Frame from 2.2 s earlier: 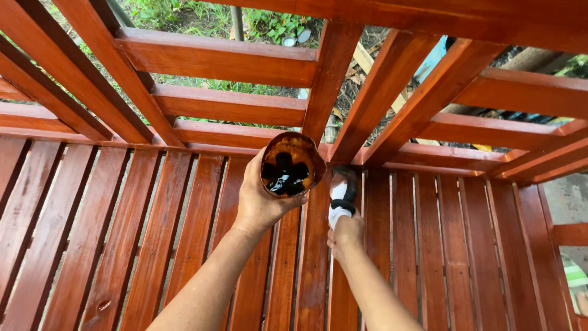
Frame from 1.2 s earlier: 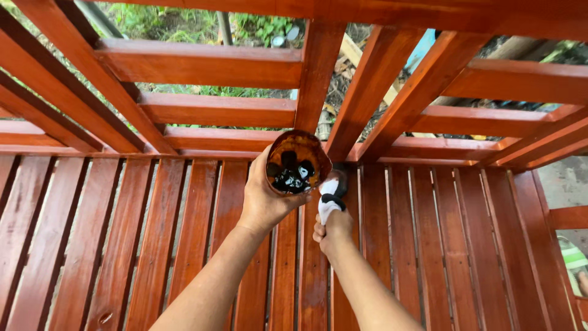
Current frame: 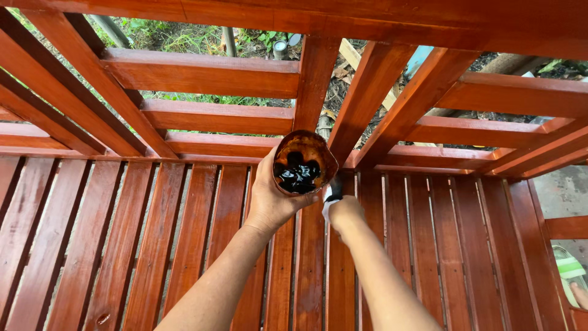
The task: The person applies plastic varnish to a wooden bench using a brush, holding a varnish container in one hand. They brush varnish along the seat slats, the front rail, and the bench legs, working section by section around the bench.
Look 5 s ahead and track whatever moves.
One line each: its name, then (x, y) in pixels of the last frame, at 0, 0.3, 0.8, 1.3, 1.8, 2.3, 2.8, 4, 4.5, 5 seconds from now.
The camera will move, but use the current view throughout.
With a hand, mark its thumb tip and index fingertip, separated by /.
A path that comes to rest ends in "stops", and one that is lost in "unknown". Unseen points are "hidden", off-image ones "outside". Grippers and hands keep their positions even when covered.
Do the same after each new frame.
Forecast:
cut plastic varnish cup: (303, 164) (300, 158) (290, 162) (298, 165) (313, 176) (307, 179) (291, 187) (334, 256) (347, 259) (370, 294)
cloth-wrapped brush: (333, 197) (332, 203) (334, 207) (337, 192) (338, 216) (340, 193) (330, 222) (423, 290) (490, 329) outside
left hand: (318, 198)/(284, 145) (312, 192)/(279, 139) (302, 196)/(268, 143) (310, 201)/(277, 147) (328, 209)/(289, 156) (329, 213)/(281, 160) (314, 222)/(262, 174) (346, 294)/(301, 225) (355, 289)/(330, 232) (395, 323)/(358, 262)
right hand: (330, 209)/(333, 211) (332, 212)/(335, 203) (335, 220)/(344, 203) (340, 202)/(339, 194) (345, 222)/(342, 209) (326, 200)/(337, 179) (323, 231)/(325, 217) (416, 299)/(428, 280) outside outside

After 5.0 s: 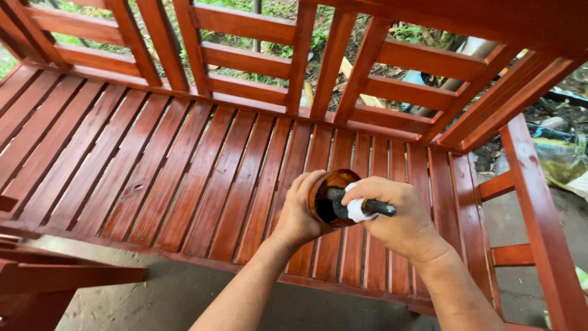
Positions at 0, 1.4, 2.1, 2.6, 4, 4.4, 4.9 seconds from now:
cut plastic varnish cup: (331, 198) (320, 258) (237, 271) (218, 263) (155, 244) (173, 240) (172, 239)
cloth-wrapped brush: (356, 206) (399, 267) (304, 268) (279, 263) (202, 239) (179, 244) (185, 233)
left hand: (347, 223)/(325, 171) (329, 298)/(315, 231) (250, 307)/(233, 249) (231, 297)/(214, 243) (179, 265)/(139, 238) (193, 259)/(157, 238) (194, 253)/(157, 237)
right hand: (355, 212)/(347, 202) (404, 270)/(417, 260) (323, 264)/(313, 261) (292, 267)/(292, 254) (210, 247)/(212, 234) (182, 247)/(178, 242) (185, 236)/(184, 232)

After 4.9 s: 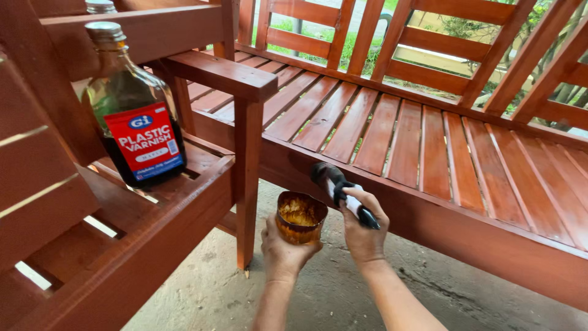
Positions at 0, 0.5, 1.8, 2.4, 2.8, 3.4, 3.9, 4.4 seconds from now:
cut plastic varnish cup: (300, 218) (343, 224) (271, 219) (350, 223) (435, 245) (530, 284) (549, 299) (557, 304)
cloth-wrapped brush: (344, 194) (407, 218) (289, 160) (413, 213) (525, 257) outside outside outside
left hand: (322, 242)/(283, 213) (360, 257)/(317, 211) (296, 244)/(247, 214) (367, 255)/(325, 206) (446, 290)/(407, 224) outside/(495, 255) outside/(515, 267) outside/(523, 269)
right hand: (340, 201)/(345, 190) (406, 225)/(415, 216) (278, 157)/(280, 144) (412, 219)/(418, 210) (525, 267)/(533, 257) outside outside outside

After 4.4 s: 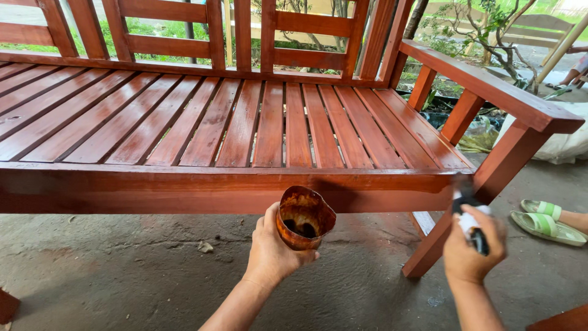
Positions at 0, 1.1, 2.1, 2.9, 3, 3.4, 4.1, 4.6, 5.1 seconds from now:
cut plastic varnish cup: (304, 218) (247, 212) (83, 225) (131, 219) (122, 219) (64, 230) outside (5, 273) (89, 238)
cloth-wrapped brush: (468, 213) (383, 200) (128, 202) (393, 196) (378, 195) (197, 198) outside outside (165, 196)
left hand: (319, 257)/(281, 200) (263, 250)/(223, 199) (125, 243)/(54, 219) (163, 243)/(100, 211) (154, 239)/(88, 208) (109, 244)/(17, 225) (43, 283)/outside (49, 279)/outside (126, 250)/(46, 234)
right hand: (458, 217)/(465, 211) (370, 202)/(377, 196) (123, 217)/(111, 206) (389, 206)/(390, 198) (372, 204)/(372, 196) (192, 211)/(181, 202) outside outside (169, 205)/(166, 195)

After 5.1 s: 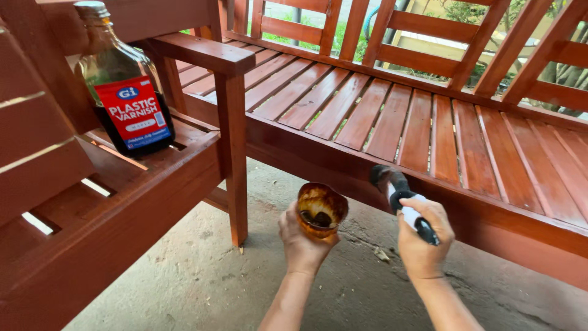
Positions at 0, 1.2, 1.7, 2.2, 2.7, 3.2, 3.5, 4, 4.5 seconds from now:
cut plastic varnish cup: (321, 211) (354, 222) (312, 212) (268, 217) (271, 212) (318, 207) (372, 215) (387, 223) (320, 208)
cloth-wrapped brush: (402, 201) (386, 223) (387, 191) (289, 167) (299, 171) (420, 219) (505, 253) outside (480, 244)
left hand: (341, 231)/(297, 196) (367, 257)/(341, 206) (332, 239)/(296, 206) (291, 241)/(256, 216) (295, 234)/(255, 207) (343, 229)/(304, 195) (393, 247)/(353, 199) (409, 255)/(365, 204) (342, 234)/(298, 195)
right hand: (401, 210)/(407, 201) (398, 238)/(385, 230) (402, 202)/(402, 188) (284, 171)/(284, 162) (297, 173)/(296, 161) (421, 229)/(425, 219) (507, 263)/(516, 255) outside (465, 245)/(470, 241)

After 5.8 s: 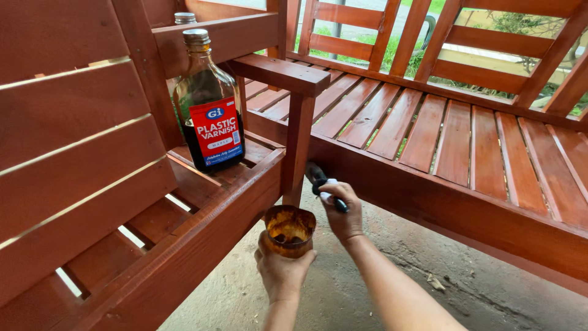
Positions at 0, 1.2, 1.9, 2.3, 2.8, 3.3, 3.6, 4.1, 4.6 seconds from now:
cut plastic varnish cup: (289, 231) (324, 223) (428, 241) (412, 237) (342, 221) (300, 229) (298, 231) (313, 227) (367, 227)
cloth-wrapped brush: (325, 187) (400, 227) outside outside (455, 256) (381, 228) (349, 214) (389, 226) (555, 299)
left hand: (314, 252)/(262, 230) (350, 244)/(298, 212) (450, 270)/(398, 215) (436, 261)/(383, 209) (370, 242)/(317, 211) (324, 252)/(275, 226) (321, 254)/(270, 228) (337, 246)/(289, 219) (386, 245)/(339, 210)
right hand: (318, 191)/(317, 180) (397, 234)/(399, 225) outside outside (432, 252)/(446, 249) (364, 224)/(369, 218) (338, 217)/(339, 208) (387, 237)/(381, 225) (547, 306)/(554, 300)

